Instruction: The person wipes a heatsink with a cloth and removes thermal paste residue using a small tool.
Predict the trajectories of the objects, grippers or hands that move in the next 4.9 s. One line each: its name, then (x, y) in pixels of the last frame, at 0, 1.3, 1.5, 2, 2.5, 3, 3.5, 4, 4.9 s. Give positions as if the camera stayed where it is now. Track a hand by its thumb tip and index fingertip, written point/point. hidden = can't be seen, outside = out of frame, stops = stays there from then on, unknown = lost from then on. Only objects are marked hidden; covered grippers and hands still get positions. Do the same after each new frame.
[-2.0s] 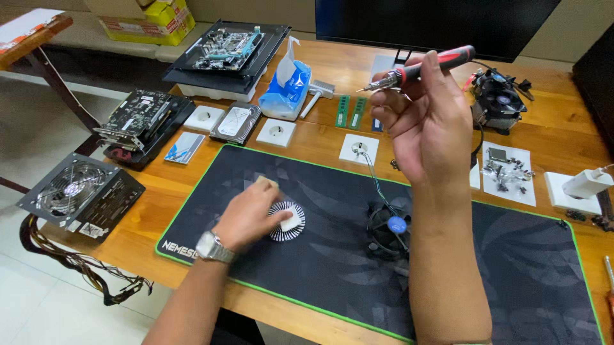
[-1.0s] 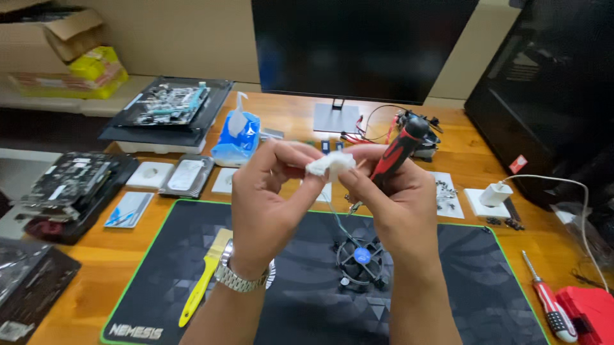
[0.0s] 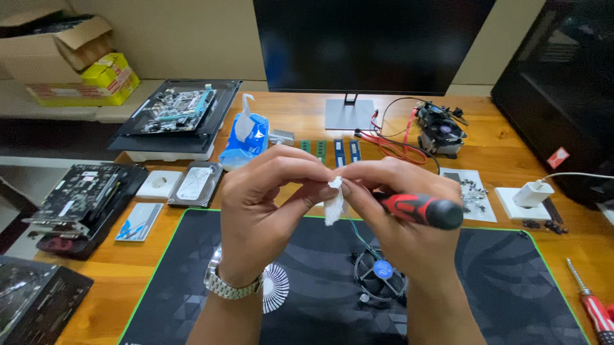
red and black screwdriver: (411, 207) (450, 207) (455, 206) (430, 191) (416, 176) (409, 181) (420, 188) (416, 179) (425, 180)
white cloth wipe: (333, 200) (330, 171) (335, 158) (352, 157) (341, 162) (339, 168) (341, 178) (347, 189) (343, 182)
left hand: (336, 184)/(331, 176) (314, 157)/(314, 154) (320, 155)/(313, 149) (342, 175)/(335, 167) (331, 172)/(325, 153) (317, 161)/(318, 156) (318, 176)/(325, 173) (324, 189)/(309, 183) (324, 173)/(326, 175)
right hand: (340, 181)/(338, 178) (361, 175)/(382, 176) (381, 174)/(387, 160) (359, 198)/(372, 168) (371, 172)/(377, 153) (358, 178)/(363, 163) (357, 189)/(370, 175) (371, 184)/(374, 173) (365, 190)/(369, 167)

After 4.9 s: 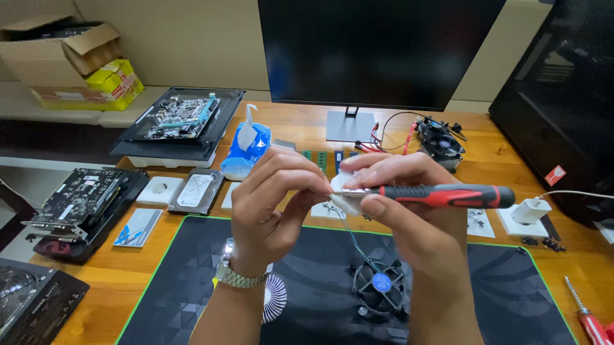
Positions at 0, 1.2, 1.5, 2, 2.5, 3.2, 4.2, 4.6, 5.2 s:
red and black screwdriver: (424, 195) (442, 174) (434, 170) (414, 175) (439, 200) (480, 277) (486, 245) (457, 266) (402, 264)
white cloth wipe: (344, 195) (364, 183) (364, 196) (345, 218) (352, 230) (377, 224) (387, 215) (371, 213) (336, 201)
round finned aluminium heatsink: (273, 297) (273, 297) (273, 297) (264, 298) (256, 253) (339, 213) (343, 208) (337, 200) (317, 187)
left hand: (326, 184)/(329, 187) (347, 177)/(340, 175) (337, 195)/(338, 179) (268, 343)/(262, 262) (253, 260)/(261, 221) (294, 224)/(352, 168) (303, 228)/(371, 170) (355, 225)/(355, 166) (340, 203)/(336, 160)
right hand: (366, 203)/(370, 181) (347, 183)/(384, 163) (358, 197)/(382, 165) (338, 217)/(358, 184) (342, 228)/(371, 195) (365, 232)/(417, 220) (386, 228)/(422, 207) (360, 224)/(397, 217) (349, 230)/(365, 204)

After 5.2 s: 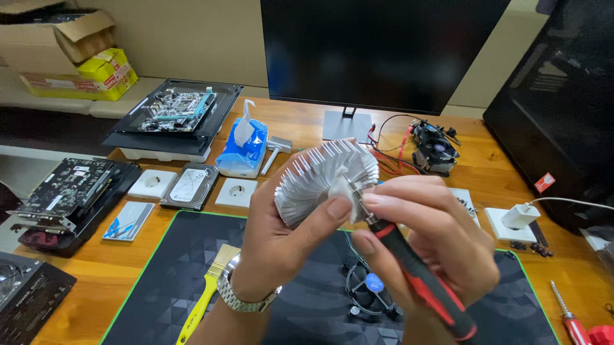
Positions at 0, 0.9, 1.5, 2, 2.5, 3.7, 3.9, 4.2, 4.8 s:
red and black screwdriver: (408, 261) (407, 270) (408, 275) (410, 272) (486, 283) (482, 220) (496, 227) (495, 223) (473, 228)
white cloth wipe: (343, 196) (346, 196) (345, 205) (353, 205) (370, 206) (340, 228) stops
round finned aluminium heatsink: (326, 182) (327, 183) (335, 188) (336, 190) (329, 182) (307, 256) (304, 264) (302, 272) (299, 276)
left hand: (345, 199)/(341, 156) (343, 201)/(342, 149) (346, 206)/(347, 154) (349, 208)/(352, 155) (342, 197)/(341, 151) (300, 264)/(306, 234) (296, 275)/(301, 253) (307, 292)/(303, 255) (321, 235)/(316, 232)
right hand: (354, 226)/(372, 201) (355, 240)/(376, 218) (353, 237)/(370, 218) (359, 232)/(369, 211) (437, 228)/(417, 228) (423, 171)/(418, 184) (434, 175)/(431, 190) (436, 179)/(433, 192) (416, 188)/(414, 198)

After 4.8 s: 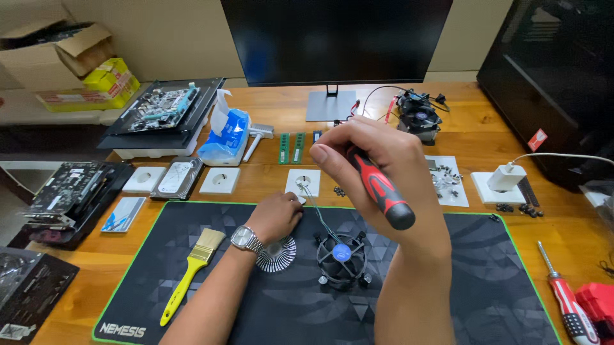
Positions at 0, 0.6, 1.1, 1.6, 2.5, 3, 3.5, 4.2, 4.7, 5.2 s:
red and black screwdriver: (375, 182) (348, 170) (317, 202) (291, 215) (305, 194) (335, 182) (324, 190) (344, 166) (342, 187) (340, 177)
white cloth wipe: (300, 199) (253, 127) (161, 144) (165, 136) (176, 125) (206, 132) (159, 149) (167, 158) (156, 161) (167, 151)
left hand: (303, 214)/(299, 211) (267, 142)/(268, 131) (244, 159)/(242, 145) (248, 155)/(247, 135) (237, 138)/(257, 135) (218, 147)/(225, 117) (254, 166)/(266, 161) (249, 168)/(260, 158) (250, 167)/(253, 158) (251, 157)/(251, 149)
right hand: (314, 148)/(320, 159) (296, 140)/(296, 131) (259, 165)/(269, 165) (252, 158)/(254, 148) (258, 149)/(259, 147) (292, 137)/(296, 143) (262, 168)/(266, 152) (283, 159)/(274, 152) (273, 168)/(277, 152) (287, 140)/(286, 130)

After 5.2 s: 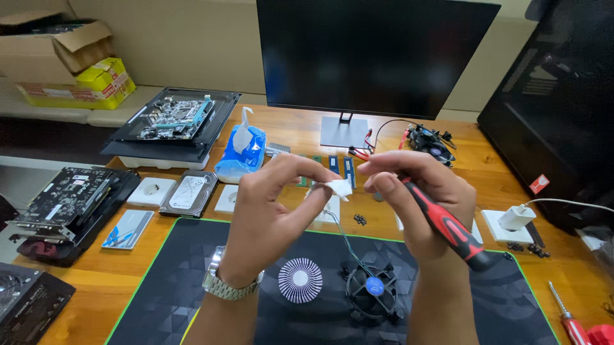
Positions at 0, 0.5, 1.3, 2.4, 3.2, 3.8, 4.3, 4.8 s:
red and black screwdriver: (436, 216) (409, 213) (407, 210) (436, 248) (439, 290) (434, 302) (438, 302) (444, 306)
white cloth wipe: (336, 188) (334, 179) (337, 183) (361, 207) (387, 199) (381, 205) (377, 211) (386, 213)
round finned aluminium heatsink: (300, 280) (300, 280) (300, 280) (311, 257) (369, 206) (355, 211) stops
left hand: (333, 187)/(333, 179) (326, 177)/(330, 166) (341, 186)/(339, 177) (319, 284)/(318, 245) (370, 236)/(390, 177) (364, 229)/(377, 170) (364, 224)/(371, 195) (367, 229)/(370, 205)
right hand: (380, 174)/(372, 163) (345, 188)/(350, 186) (341, 188)/(345, 176) (360, 211)/(363, 216) (392, 210)/(403, 212) (381, 216)/(393, 216) (383, 222)/(390, 219) (387, 220)/(396, 217)

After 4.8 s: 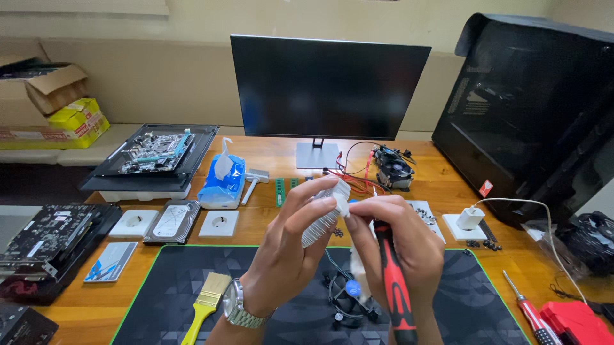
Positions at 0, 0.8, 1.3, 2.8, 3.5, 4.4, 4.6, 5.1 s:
red and black screwdriver: (391, 273) (420, 280) (405, 276) (392, 252) (384, 252) (394, 251) (390, 254) (405, 269)
white cloth wipe: (345, 211) (346, 250) (348, 244) (345, 229) (334, 217) (344, 232) stops
round finned aluminium heatsink: (324, 213) (314, 206) (314, 209) (319, 210) (313, 206) (317, 209) stops
left hand: (335, 229)/(332, 204) (328, 220)/(325, 190) (330, 225)/(326, 188) (331, 223)/(322, 187) (322, 220)/(316, 182) (329, 224)/(320, 183) stops
right hand: (345, 215)/(352, 211) (351, 254)/(385, 241) (361, 253)/(354, 242) (343, 231)/(348, 227) (338, 229)/(343, 223) (349, 225)/(358, 218) (344, 226)/(351, 219) (353, 240)/(361, 231)

